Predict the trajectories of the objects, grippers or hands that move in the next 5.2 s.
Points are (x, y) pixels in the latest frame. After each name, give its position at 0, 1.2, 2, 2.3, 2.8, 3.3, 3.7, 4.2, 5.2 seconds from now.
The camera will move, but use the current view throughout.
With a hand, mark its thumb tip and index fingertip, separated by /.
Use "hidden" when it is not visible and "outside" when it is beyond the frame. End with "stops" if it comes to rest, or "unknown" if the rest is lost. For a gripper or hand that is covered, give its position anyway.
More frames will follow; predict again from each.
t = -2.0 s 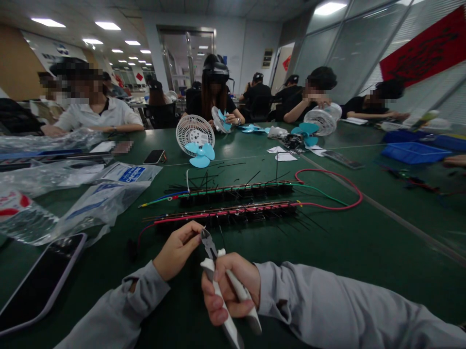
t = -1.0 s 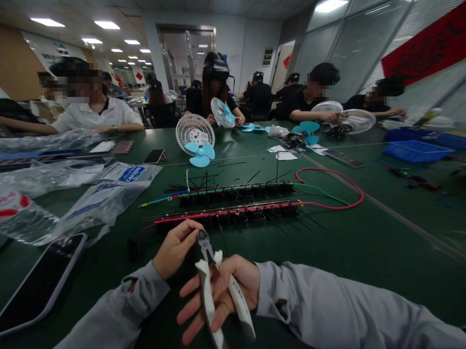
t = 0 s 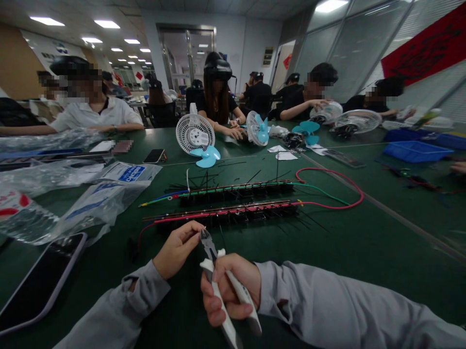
right hand: (218, 275)/(212, 288) (225, 286)/(186, 298) (228, 282)/(182, 295) (232, 281)/(179, 293) (229, 278)/(182, 289) (222, 275)/(200, 289) (218, 276)/(213, 285) stops

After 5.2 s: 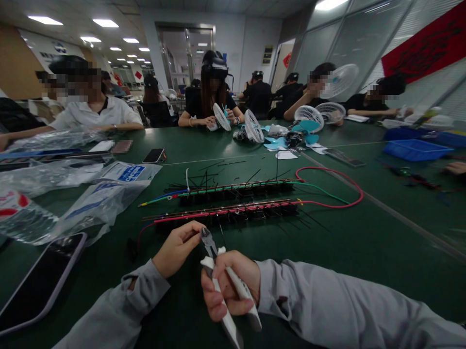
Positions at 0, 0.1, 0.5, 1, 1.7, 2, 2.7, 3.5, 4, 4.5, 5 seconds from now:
right hand: (218, 272)/(213, 282) (218, 274)/(213, 283) (220, 274)/(208, 287) (228, 289)/(182, 289) (226, 289)/(183, 286) (224, 287)/(183, 285) (215, 274)/(212, 281) (229, 289)/(182, 286) (229, 288)/(183, 285) (219, 276)/(206, 286) (217, 276)/(212, 282)

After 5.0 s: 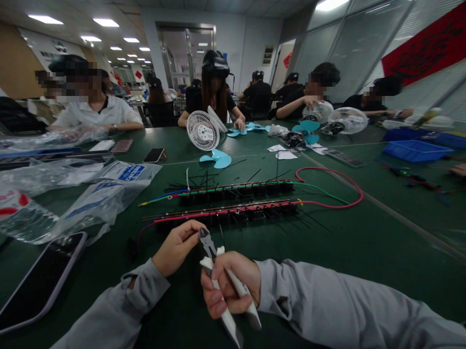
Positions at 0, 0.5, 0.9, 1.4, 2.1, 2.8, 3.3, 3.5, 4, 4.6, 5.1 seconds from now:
right hand: (217, 276)/(212, 281) (223, 280)/(191, 289) (226, 288)/(183, 285) (224, 285)/(183, 284) (218, 273)/(202, 285) (219, 273)/(210, 281) (224, 284)/(182, 287) (225, 284)/(183, 286) (220, 278)/(195, 289) (217, 275)/(211, 280) (218, 277)/(211, 283)

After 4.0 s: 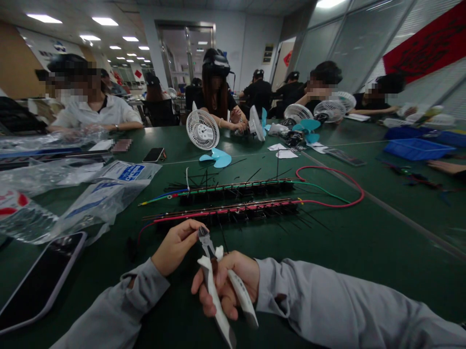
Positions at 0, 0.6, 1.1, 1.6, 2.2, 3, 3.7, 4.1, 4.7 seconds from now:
right hand: (220, 278)/(194, 288) (216, 275)/(210, 280) (217, 277)/(210, 282) (223, 285)/(183, 287) (223, 285)/(183, 285) (218, 274)/(200, 285) (214, 272)/(204, 281) (216, 274)/(208, 279) (220, 278)/(191, 289)

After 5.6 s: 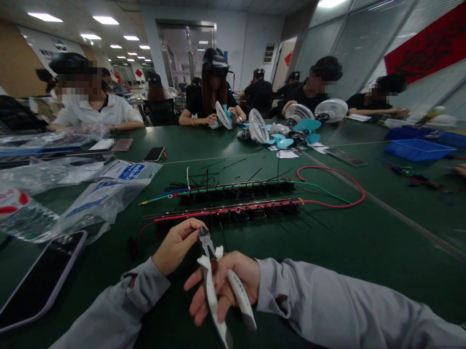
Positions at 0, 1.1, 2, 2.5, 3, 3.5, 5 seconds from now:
right hand: (219, 278)/(186, 289) (218, 275)/(210, 280) (218, 270)/(205, 283) (218, 273)/(210, 278) (218, 277)/(190, 286) (218, 274)/(208, 285) (218, 280)/(184, 289)

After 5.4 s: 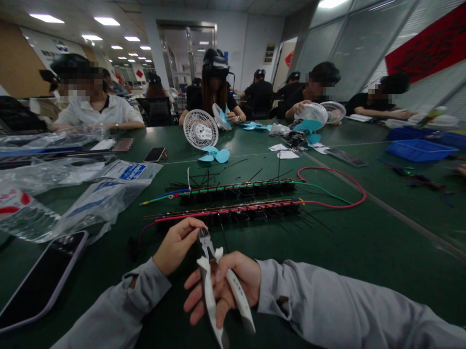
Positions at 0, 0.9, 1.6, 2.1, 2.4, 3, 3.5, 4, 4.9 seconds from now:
right hand: (217, 276)/(186, 286) (215, 272)/(204, 283) (218, 273)/(206, 281) (218, 271)/(208, 281) (218, 275)/(210, 280) (221, 280)/(187, 288) (219, 275)/(187, 288) (217, 270)/(207, 281) (219, 268)/(206, 282)

